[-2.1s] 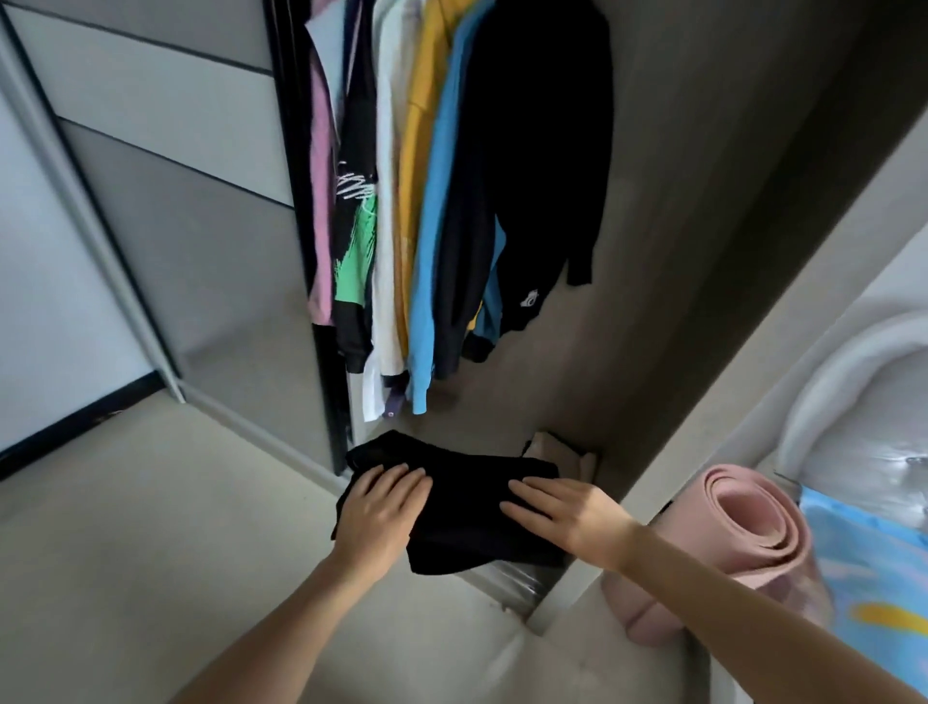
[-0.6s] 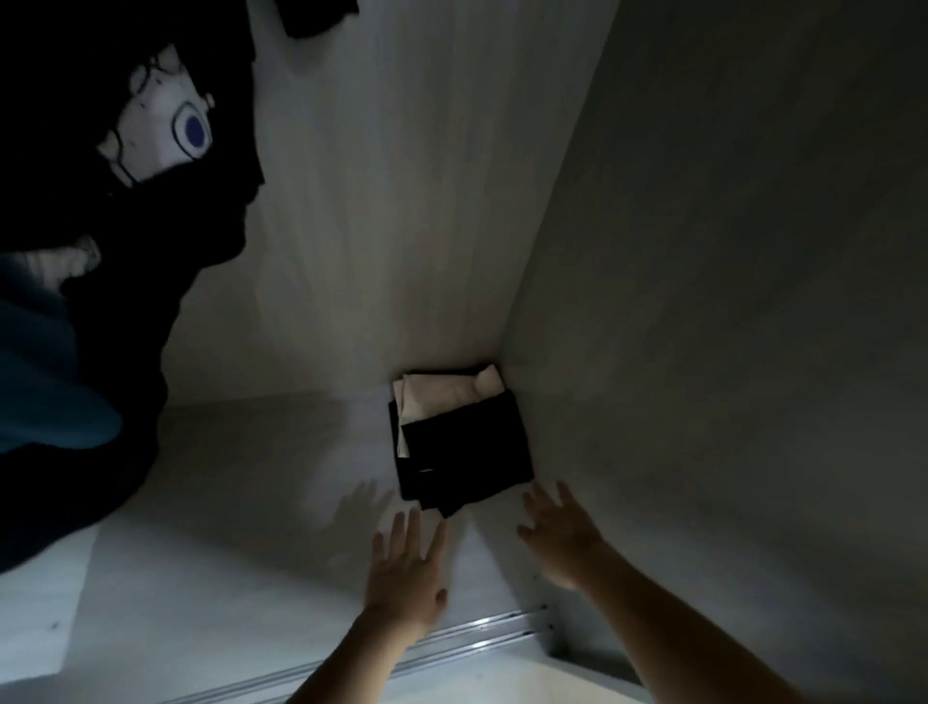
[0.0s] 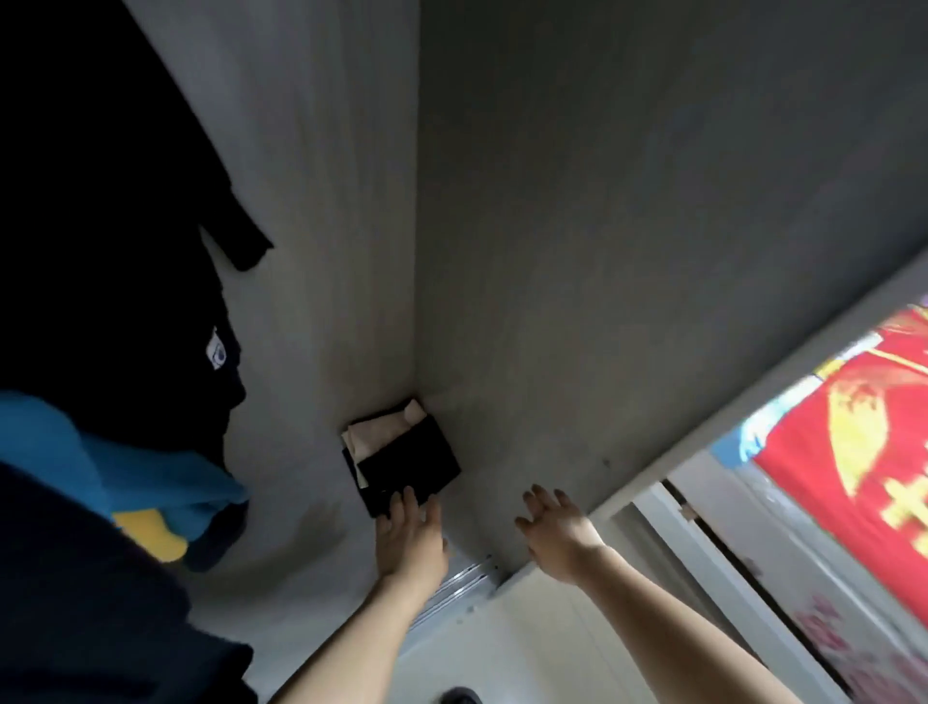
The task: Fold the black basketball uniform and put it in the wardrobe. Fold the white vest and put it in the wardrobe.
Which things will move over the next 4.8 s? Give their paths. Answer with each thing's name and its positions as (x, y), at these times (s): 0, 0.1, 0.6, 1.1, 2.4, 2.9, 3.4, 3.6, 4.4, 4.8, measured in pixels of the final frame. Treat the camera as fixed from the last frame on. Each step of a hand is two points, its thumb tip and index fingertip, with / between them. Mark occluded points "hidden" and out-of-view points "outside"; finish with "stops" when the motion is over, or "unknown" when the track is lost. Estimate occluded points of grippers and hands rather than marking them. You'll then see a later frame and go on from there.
left hand: (444, 532)/(431, 484) (472, 543)/(463, 488) (718, 695)/(726, 614) unknown
right hand: (527, 530)/(515, 506) (557, 557)/(545, 531) outside unknown

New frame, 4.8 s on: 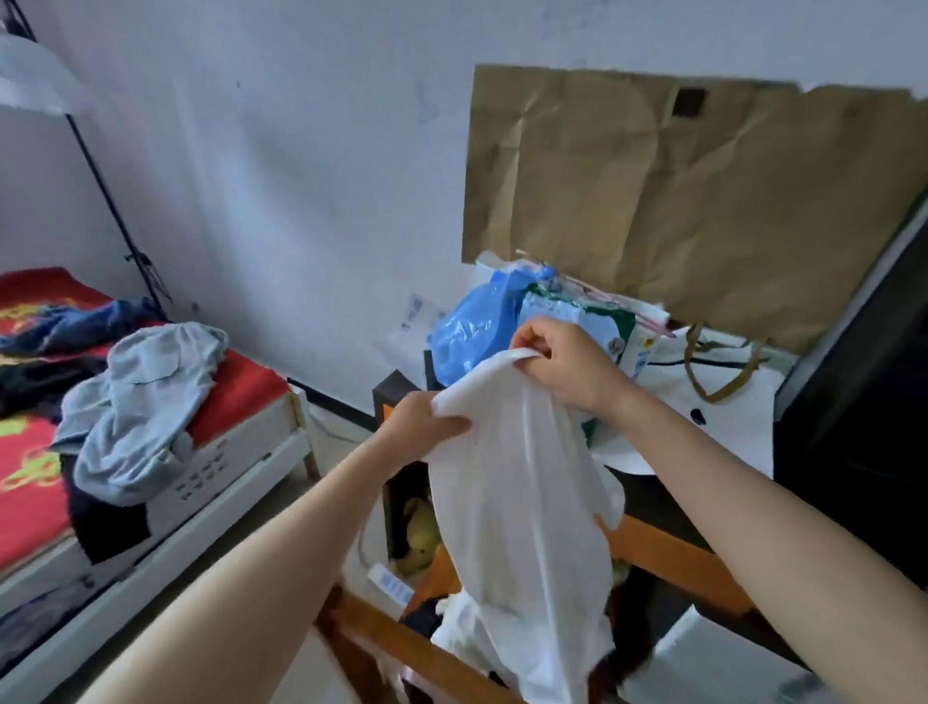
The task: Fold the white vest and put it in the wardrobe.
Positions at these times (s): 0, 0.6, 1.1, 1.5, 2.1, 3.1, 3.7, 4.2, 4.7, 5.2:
white vest: (522, 530) (18, 518) outside outside outside outside outside outside outside outside
left hand: (467, 424)/(461, 420) outside outside outside unknown
right hand: (511, 356)/(510, 355) (11, 315)/(19, 322) outside outside outside outside outside outside outside outside

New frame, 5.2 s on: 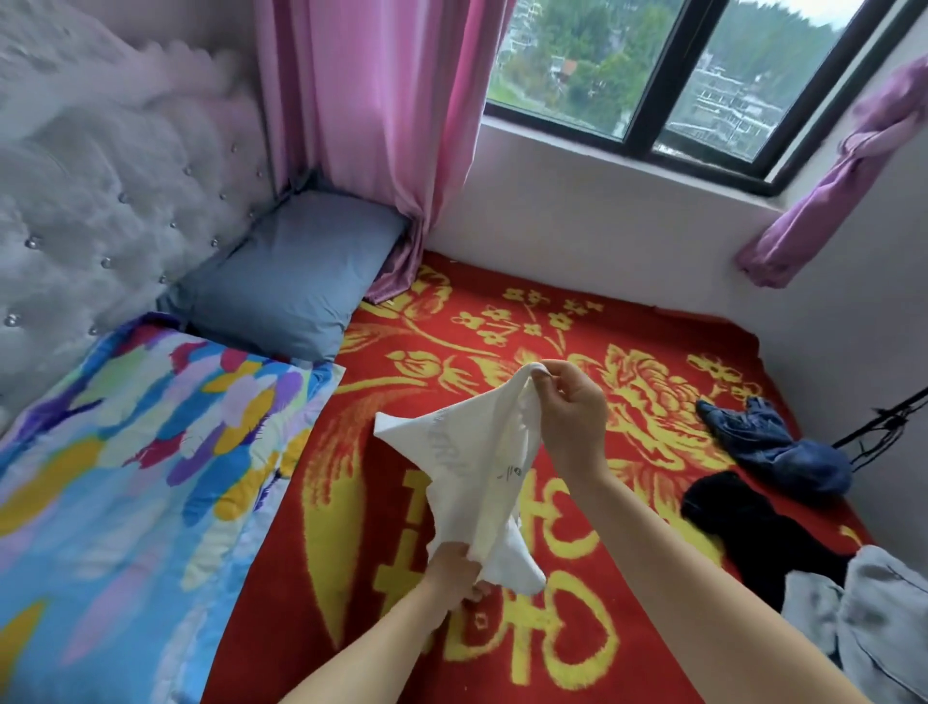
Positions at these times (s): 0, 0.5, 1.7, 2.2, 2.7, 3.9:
white vest: (476, 467) (459, 473) (480, 437) (510, 255) (463, 466) (463, 654)
left hand: (485, 554)/(490, 565) (376, 451)/(370, 470) (400, 238)/(393, 256) (427, 27)/(441, 36) (320, 555)/(376, 508) outside
right hand: (538, 373)/(523, 371) (621, 370)/(609, 381) (651, 282)/(662, 270) (703, 152)/(764, 178) (597, 554)/(611, 547) outside

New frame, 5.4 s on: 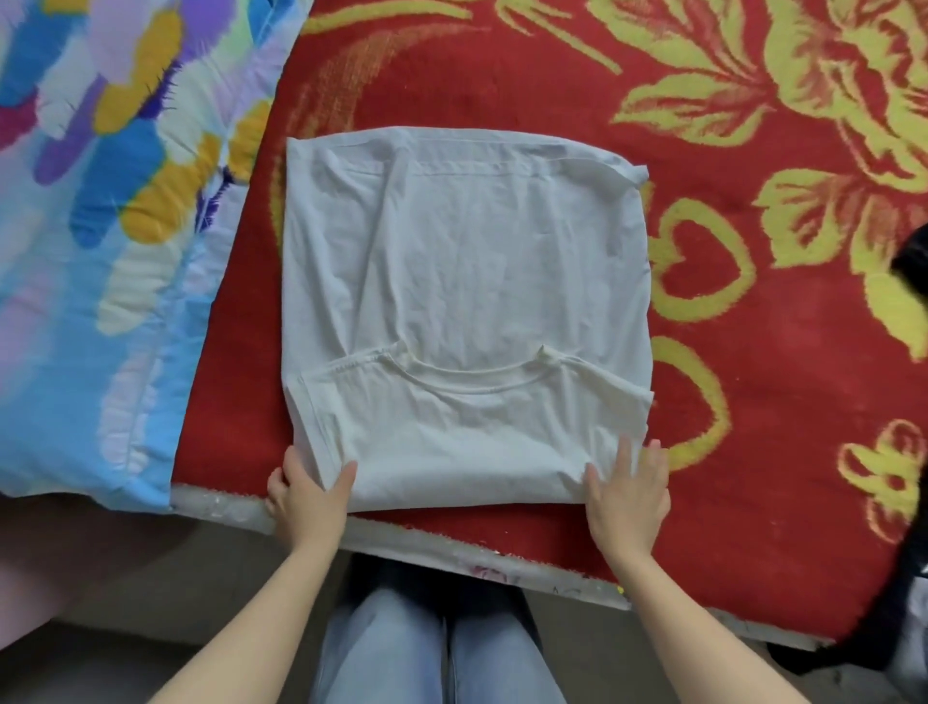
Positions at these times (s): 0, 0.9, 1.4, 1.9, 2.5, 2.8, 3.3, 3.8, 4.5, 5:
white vest: (467, 322) (468, 367) (468, 295) (468, 298) (461, 292) (465, 252) (469, 271) (469, 266) (358, 256) (360, 258)
left hand: (352, 463)/(288, 446) (292, 524)/(288, 535) (344, 343)/(267, 318) (324, 381)/(263, 378) (236, 287)/(252, 281) (370, 266)/(319, 218) (356, 313)/(333, 265) (425, 353)/(419, 298) (323, 324)/(264, 283) (339, 356)/(342, 281)
right hand: (591, 466)/(627, 435) (642, 513)/(656, 510) (647, 325)/(679, 318) (611, 370)/(636, 382) (693, 271)/(729, 267) (581, 274)/(604, 235) (620, 293)/(655, 272) (615, 268)/(626, 264) (437, 321)/(439, 271) (434, 302)/(412, 286)

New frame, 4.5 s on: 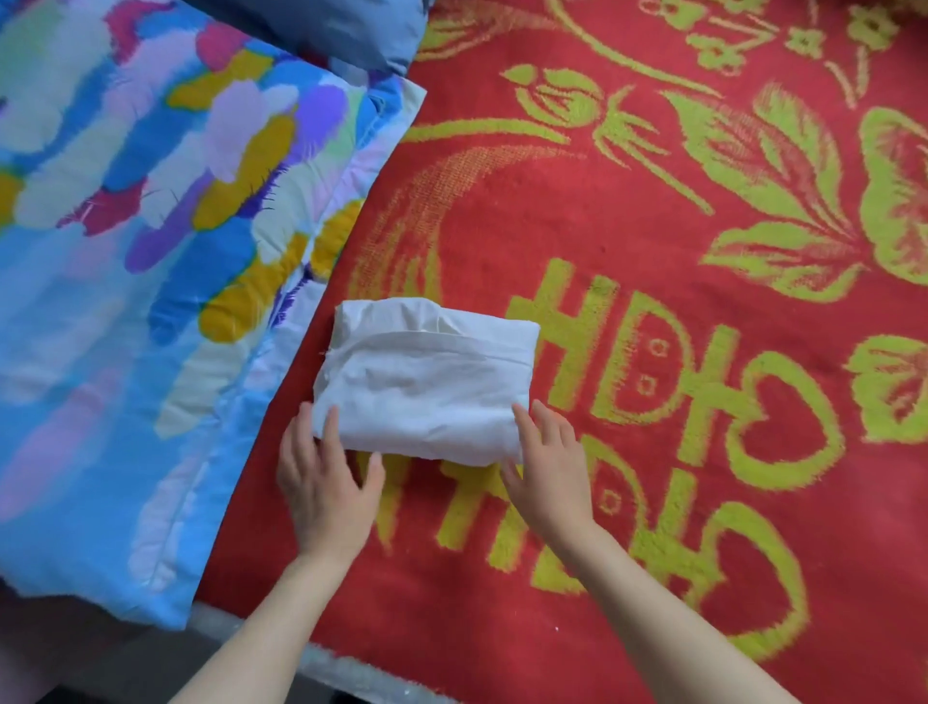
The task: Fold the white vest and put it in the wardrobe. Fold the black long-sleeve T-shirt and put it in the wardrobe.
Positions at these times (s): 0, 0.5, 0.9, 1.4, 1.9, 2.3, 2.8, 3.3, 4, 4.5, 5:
white vest: (431, 383) (428, 377) (441, 495) outside outside outside outside outside outside outside hidden
left hand: (384, 453)/(333, 405) (389, 473)/(406, 399) (372, 553)/(377, 523) outside unknown
right hand: (504, 467)/(512, 409) (502, 440)/(481, 421) (578, 528)/(529, 508) outside unknown

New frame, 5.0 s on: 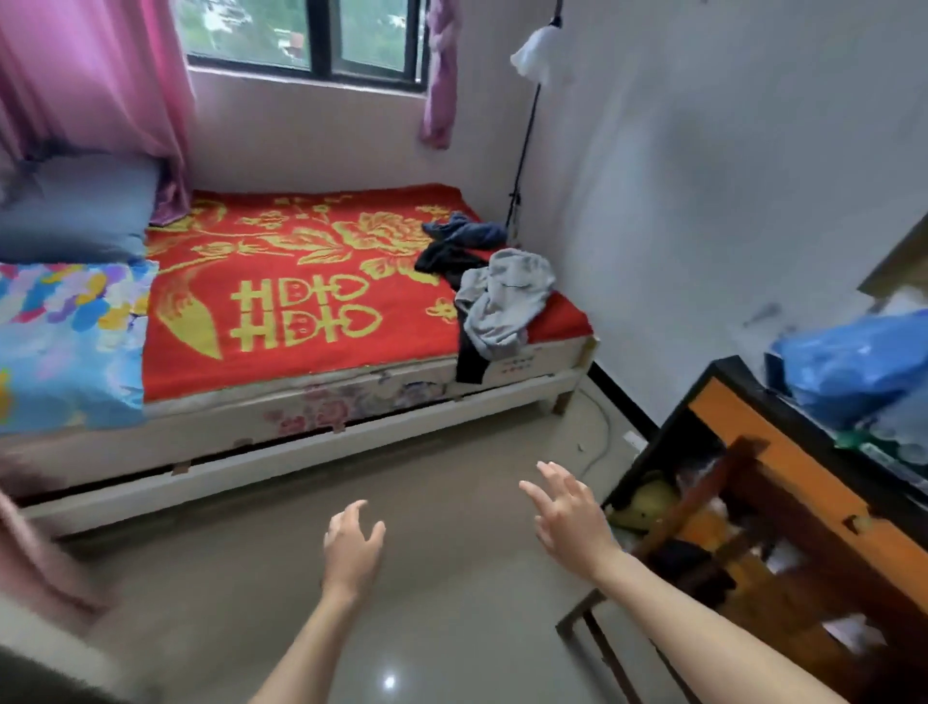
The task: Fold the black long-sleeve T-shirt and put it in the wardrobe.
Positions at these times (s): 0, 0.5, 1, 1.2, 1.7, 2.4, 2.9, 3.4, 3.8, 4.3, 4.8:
black long-sleeve T-shirt: (687, 570) (687, 570) (687, 570) (687, 570) (687, 570) (687, 570) (693, 579) (734, 536) (818, 409) (789, 353) (652, 300)
left hand: (377, 528)/(363, 507) (652, 539)/(641, 506) (636, 428)/(635, 411) (627, 409)/(626, 395) (697, 444)/(700, 437) (705, 476)/(701, 471) (665, 484)/(660, 483) (682, 466)/(675, 464) (789, 428)/(789, 405) (721, 325)/(736, 317) (579, 283)/(596, 273)
right hand: (550, 562)/(534, 513) (819, 678)/(825, 621) (843, 460)/(872, 432) (836, 477)/(869, 459) (863, 509)/(895, 498) (782, 573)/(787, 561) (691, 558)/(702, 556) (745, 496)/(739, 497) (851, 364)/(852, 354) (911, 296)/(912, 292) (739, 252)/(737, 249)

